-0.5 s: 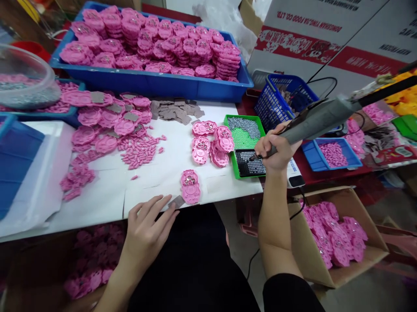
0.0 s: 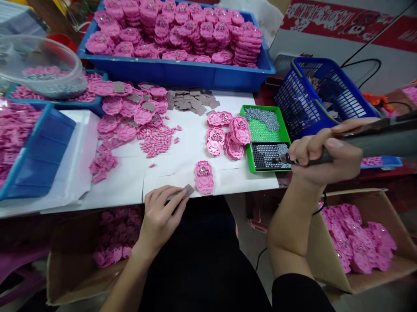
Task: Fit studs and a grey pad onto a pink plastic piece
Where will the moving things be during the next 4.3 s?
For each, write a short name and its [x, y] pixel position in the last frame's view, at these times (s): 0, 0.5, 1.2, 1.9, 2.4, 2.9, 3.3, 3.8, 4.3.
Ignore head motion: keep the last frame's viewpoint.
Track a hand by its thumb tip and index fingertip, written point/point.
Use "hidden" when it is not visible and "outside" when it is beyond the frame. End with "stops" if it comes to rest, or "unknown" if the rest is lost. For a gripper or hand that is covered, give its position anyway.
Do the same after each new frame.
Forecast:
grey electric screwdriver: [349, 137] [355, 169] [359, 165] [356, 165] [350, 161] [327, 158] [308, 152] stops
pink plastic piece: [204, 178] [204, 178] [204, 178] [204, 178] [208, 179] [220, 189] stops
small grey pad: [188, 190] [189, 192] [193, 196] [200, 175] [210, 171] [221, 181] stops
left hand: [182, 196]/[186, 192] [179, 202]/[190, 197] [183, 202]/[194, 198] [199, 180]/[203, 176] [210, 175]/[214, 174] [218, 184]/[223, 183] [218, 185]/[226, 182] stops

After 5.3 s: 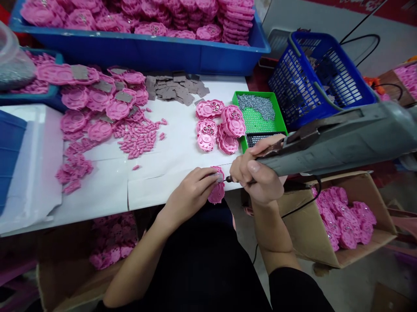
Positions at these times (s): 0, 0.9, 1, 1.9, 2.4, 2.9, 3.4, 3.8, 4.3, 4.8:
grey electric screwdriver: [316, 148] [311, 146] [311, 146] [307, 147] [311, 148] [311, 149] [309, 148] [307, 149] [306, 148] [304, 147]

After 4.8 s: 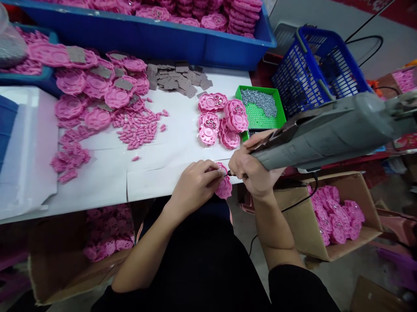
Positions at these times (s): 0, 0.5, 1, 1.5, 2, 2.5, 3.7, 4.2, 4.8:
grey electric screwdriver: [314, 141] [312, 140] [309, 143] [313, 149] [313, 148] [304, 144] hidden outside [370, 100]
left hand: [222, 176]/[223, 176] [222, 174]/[225, 173] [220, 176]/[225, 174] [220, 176]/[223, 175] [219, 176]/[223, 175] [218, 175]/[221, 157] [217, 174]/[222, 162] [212, 181]/[226, 177] [220, 181]/[228, 174]

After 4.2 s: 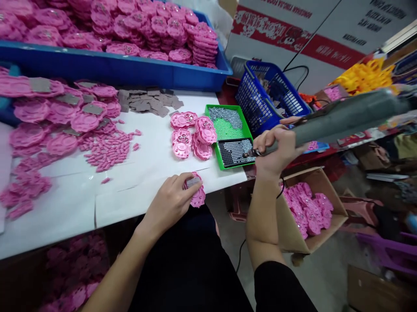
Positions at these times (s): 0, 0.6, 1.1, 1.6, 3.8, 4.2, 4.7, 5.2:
grey electric screwdriver: [319, 128] [291, 110] [291, 108] [287, 106] [227, 139] [225, 141] [224, 138] [258, 133]
left hand: [189, 190]/[202, 184] [195, 189]/[203, 181] [194, 186]/[199, 175] [193, 185]/[198, 174] [190, 182]/[195, 167] [189, 181]/[195, 166] [191, 180]/[195, 166] [194, 181]/[197, 171]
right hand: [277, 123]/[282, 123] [255, 114]/[260, 115] [254, 115]/[260, 114] [252, 115]/[258, 114] [181, 156]/[188, 145] [180, 157]/[188, 145] [180, 155]/[190, 147] [212, 141]/[219, 138]

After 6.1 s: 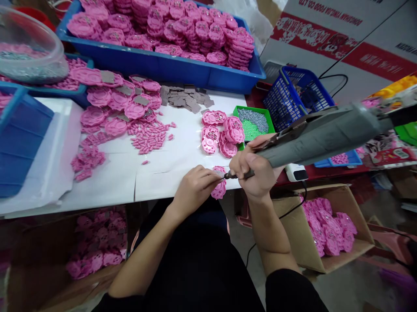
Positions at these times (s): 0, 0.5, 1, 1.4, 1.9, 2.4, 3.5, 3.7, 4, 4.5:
grey electric screwdriver: [303, 142] [292, 139] [281, 136] [277, 134] [270, 137] [267, 138] [272, 138] [286, 143] [323, 139] [324, 120]
left hand: [220, 179]/[223, 181] [219, 179]/[222, 167] [216, 179]/[220, 163] [216, 179]/[219, 164] [215, 179]/[218, 167] [215, 178]/[218, 168] [215, 179]/[218, 169] [217, 179]/[219, 174] [220, 182]/[221, 181] [216, 184]/[226, 177]
right hand: [248, 149]/[255, 146] [243, 145]/[252, 143] [239, 144]/[246, 141] [235, 140]/[244, 142] [231, 144]/[237, 143] [224, 148]/[232, 144] [233, 144]/[240, 142] [243, 148]/[247, 146] [273, 141]/[275, 138] [286, 121]/[291, 120]

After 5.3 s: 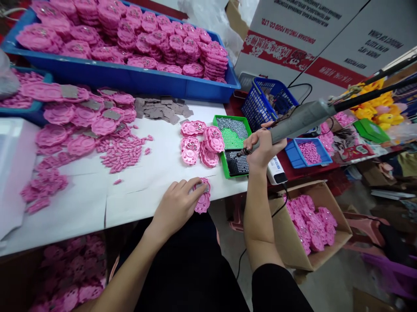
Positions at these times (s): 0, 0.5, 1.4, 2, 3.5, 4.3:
grey electric screwdriver: [290, 126] [294, 128] [241, 144] [234, 140] hidden [326, 151]
small grey pad: [203, 186] [201, 187] [202, 186] [202, 186] [201, 185] [195, 182]
left hand: [198, 192]/[208, 185] [200, 191]/[202, 178] [200, 189]/[200, 171] [199, 190]/[199, 171] [199, 188]/[198, 170] [192, 188]/[193, 188]
right hand: [259, 128]/[264, 127] [264, 126]/[270, 127] [203, 153]/[210, 149] [197, 153]/[205, 147] unknown

